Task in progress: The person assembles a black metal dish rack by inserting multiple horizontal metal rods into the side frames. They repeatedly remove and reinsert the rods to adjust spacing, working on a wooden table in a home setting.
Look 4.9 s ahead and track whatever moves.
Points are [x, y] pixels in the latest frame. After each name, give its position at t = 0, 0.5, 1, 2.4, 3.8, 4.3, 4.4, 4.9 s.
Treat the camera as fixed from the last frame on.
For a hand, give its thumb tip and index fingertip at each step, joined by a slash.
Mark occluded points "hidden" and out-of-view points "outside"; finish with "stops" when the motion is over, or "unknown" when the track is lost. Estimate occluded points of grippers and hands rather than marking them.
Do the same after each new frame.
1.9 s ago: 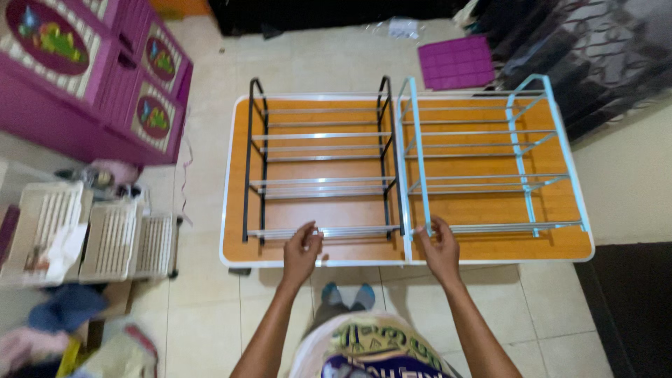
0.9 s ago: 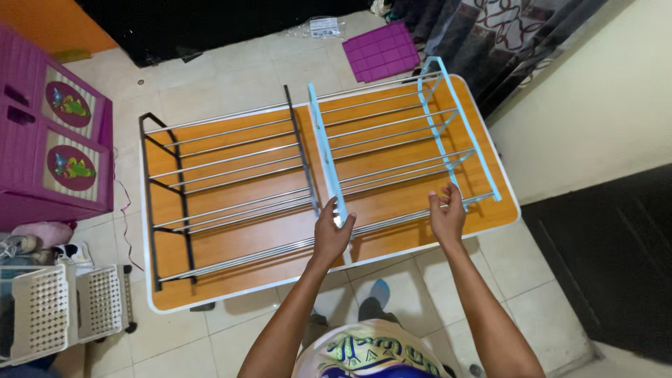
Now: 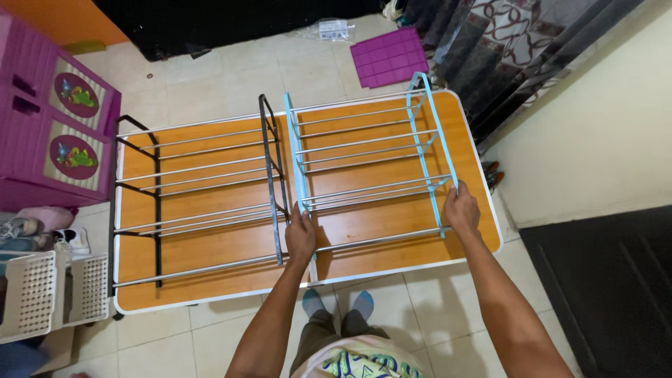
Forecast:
light blue rack: [371, 166] [385, 156] [421, 153] [432, 156] stops
black rack: [202, 195] [202, 195] [202, 195] [202, 195] [211, 194] [248, 178] [255, 175] [258, 174]
left hand: [305, 213]/[297, 203] [317, 203]/[309, 191] [352, 203]/[343, 193] [277, 223]/[262, 206] [150, 239]/[162, 250] [190, 219]/[200, 228] [196, 217]/[206, 226] [196, 217]/[205, 227]
right hand: [451, 186]/[457, 181] [466, 185]/[471, 180] [499, 186]/[502, 180] [393, 189]/[408, 176] [306, 205]/[315, 200] [342, 192]/[347, 189] [346, 189]/[352, 189] [348, 190]/[353, 189]

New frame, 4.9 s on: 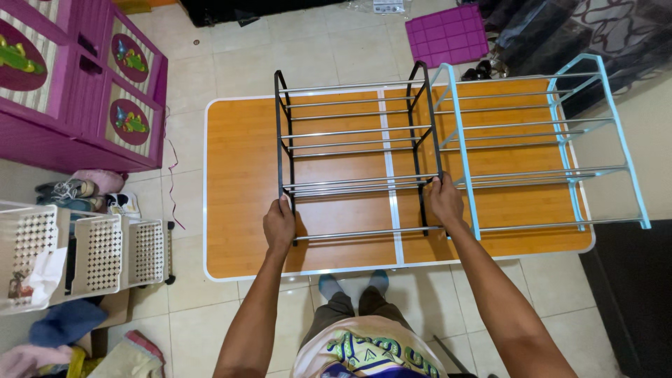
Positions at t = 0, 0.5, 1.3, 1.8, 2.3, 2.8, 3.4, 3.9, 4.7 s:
black rack: [359, 158] [358, 158] [356, 147] [353, 145] [356, 145] [358, 145] [359, 145] [359, 146] [357, 152]
left hand: [283, 197]/[287, 207] [290, 197]/[271, 188] [411, 218]/[407, 203] [439, 219]/[432, 215] [440, 221]/[434, 218] [445, 224]/[436, 221] [444, 224]/[435, 222] [446, 225]/[432, 224] [428, 220]/[411, 208]
right hand: [435, 178]/[438, 177] [436, 179]/[447, 170] [446, 192]/[436, 196] [441, 187]/[428, 197] [440, 188]/[426, 199] [440, 188]/[426, 197] [441, 190]/[426, 198] [442, 190]/[427, 200] [449, 192]/[445, 188]

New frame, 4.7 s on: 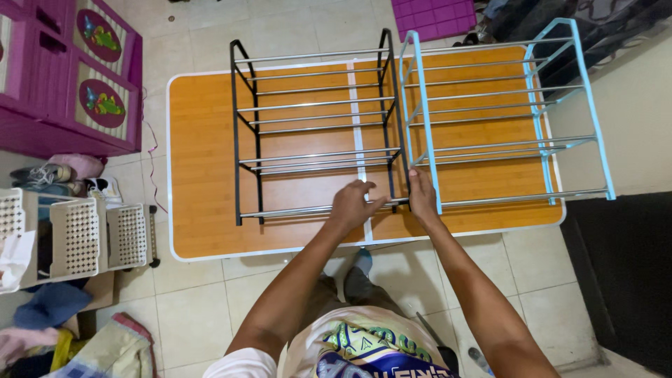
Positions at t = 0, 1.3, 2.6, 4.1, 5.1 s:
silver metal rod: [323, 208] [336, 201] [335, 205] stops
left hand: [387, 200]/[373, 188] [251, 182]/[256, 201] [248, 184]/[254, 205] [249, 189]/[255, 210] [250, 190]/[255, 210]
right hand: [413, 172]/[410, 168] [285, 197]/[292, 187] [254, 213]/[265, 211] [252, 218]/[263, 216] [253, 220]/[268, 218]

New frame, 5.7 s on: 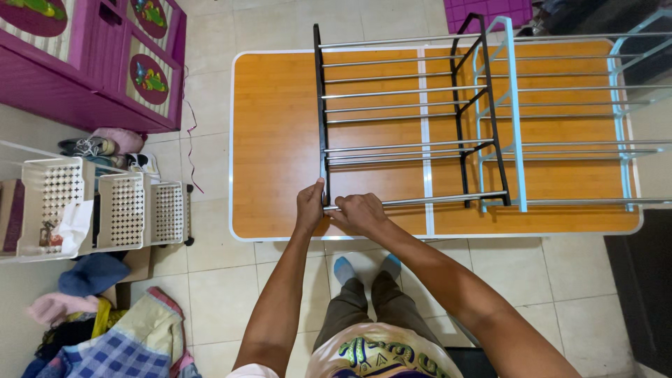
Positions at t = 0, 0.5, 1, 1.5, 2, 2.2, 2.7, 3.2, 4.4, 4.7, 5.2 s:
silver metal rod: [414, 201] [413, 196] [412, 189] [415, 185] [410, 187] [392, 184] [327, 161] [260, 135] [252, 145] [250, 145] [257, 138]
left hand: [320, 179]/[323, 200] [323, 177]/[323, 186] [381, 191]/[368, 190] [387, 189]/[365, 194] [382, 192]/[359, 198] [371, 193]/[347, 203] [302, 194]/[294, 206] [250, 195]/[250, 190] [257, 192]/[247, 185] [258, 193]/[246, 184] [275, 176]/[263, 165]
right hand: [329, 214]/[342, 210] [361, 203]/[365, 195] [395, 191]/[406, 186] [441, 192]/[458, 186] [438, 189]/[464, 190] [427, 180]/[448, 177] [351, 140]/[357, 126] [265, 124]/[262, 105] [254, 131]/[249, 116] [248, 129]/[242, 109] [302, 112]/[309, 89]

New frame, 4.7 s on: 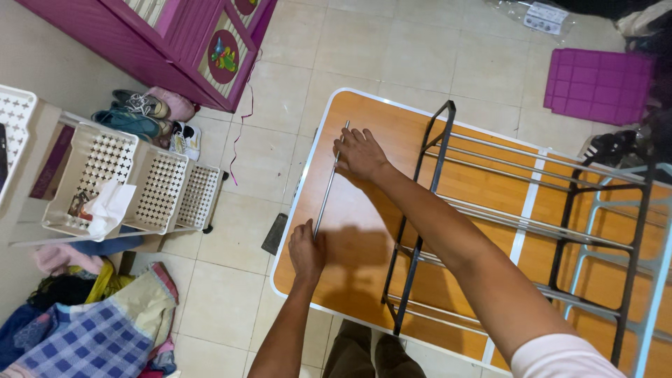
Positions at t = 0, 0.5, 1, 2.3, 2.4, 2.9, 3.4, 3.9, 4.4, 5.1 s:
black rack: [517, 237] [517, 237] [517, 237] [491, 213] [490, 211] [492, 211] [490, 212] [496, 213] [498, 214] [489, 212]
silver metal rod: [458, 320] [458, 320] [458, 320] [467, 302] [461, 299] [451, 292] [451, 295] [448, 293] [446, 291] [439, 290]
left hand: [321, 234]/[311, 220] [357, 242]/[347, 224] [461, 280]/[455, 257] [554, 322]/[552, 305] [550, 323]/[548, 307] [553, 332]/[552, 329] [556, 338]/[552, 331] [550, 337]/[548, 332] [549, 337]/[543, 331] [542, 337]/[537, 330]
right hand: [337, 168]/[337, 144] [425, 203]/[438, 177] [560, 293]/[567, 276] [602, 321]/[595, 307] [598, 320]/[587, 306] [598, 317]/[582, 304] [594, 317]/[579, 307] [595, 320]/[583, 307] [595, 320]/[581, 307] [578, 322]/[559, 310]

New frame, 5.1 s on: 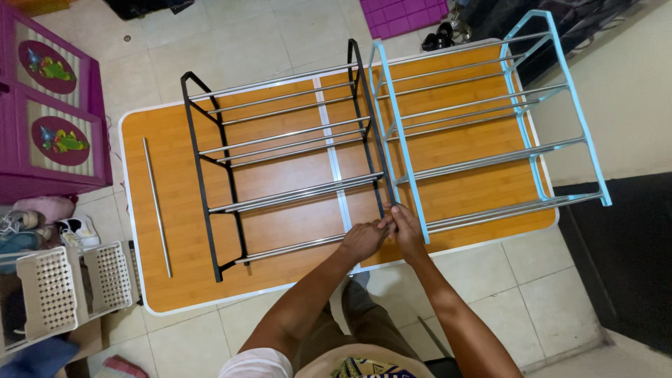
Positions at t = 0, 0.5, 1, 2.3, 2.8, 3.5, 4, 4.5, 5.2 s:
black rack: [286, 161] [289, 160] [290, 160] [289, 177] [284, 178] [286, 176] [283, 174] [282, 175] [273, 179]
left hand: [386, 234]/[385, 231] [392, 233]/[382, 232] [393, 234]/[383, 233] [292, 241]/[282, 229] [207, 257]/[212, 252] [208, 255]/[226, 263] [206, 254]/[223, 263] [207, 254]/[224, 264] [216, 254]/[201, 240]
right hand: [395, 207]/[384, 205] [397, 204]/[386, 204] [399, 203]/[388, 201] [352, 226]/[360, 206] [283, 254]/[286, 234] [235, 273]/[234, 269] [234, 271]/[231, 267] [235, 270]/[246, 268] [246, 262]/[244, 257]

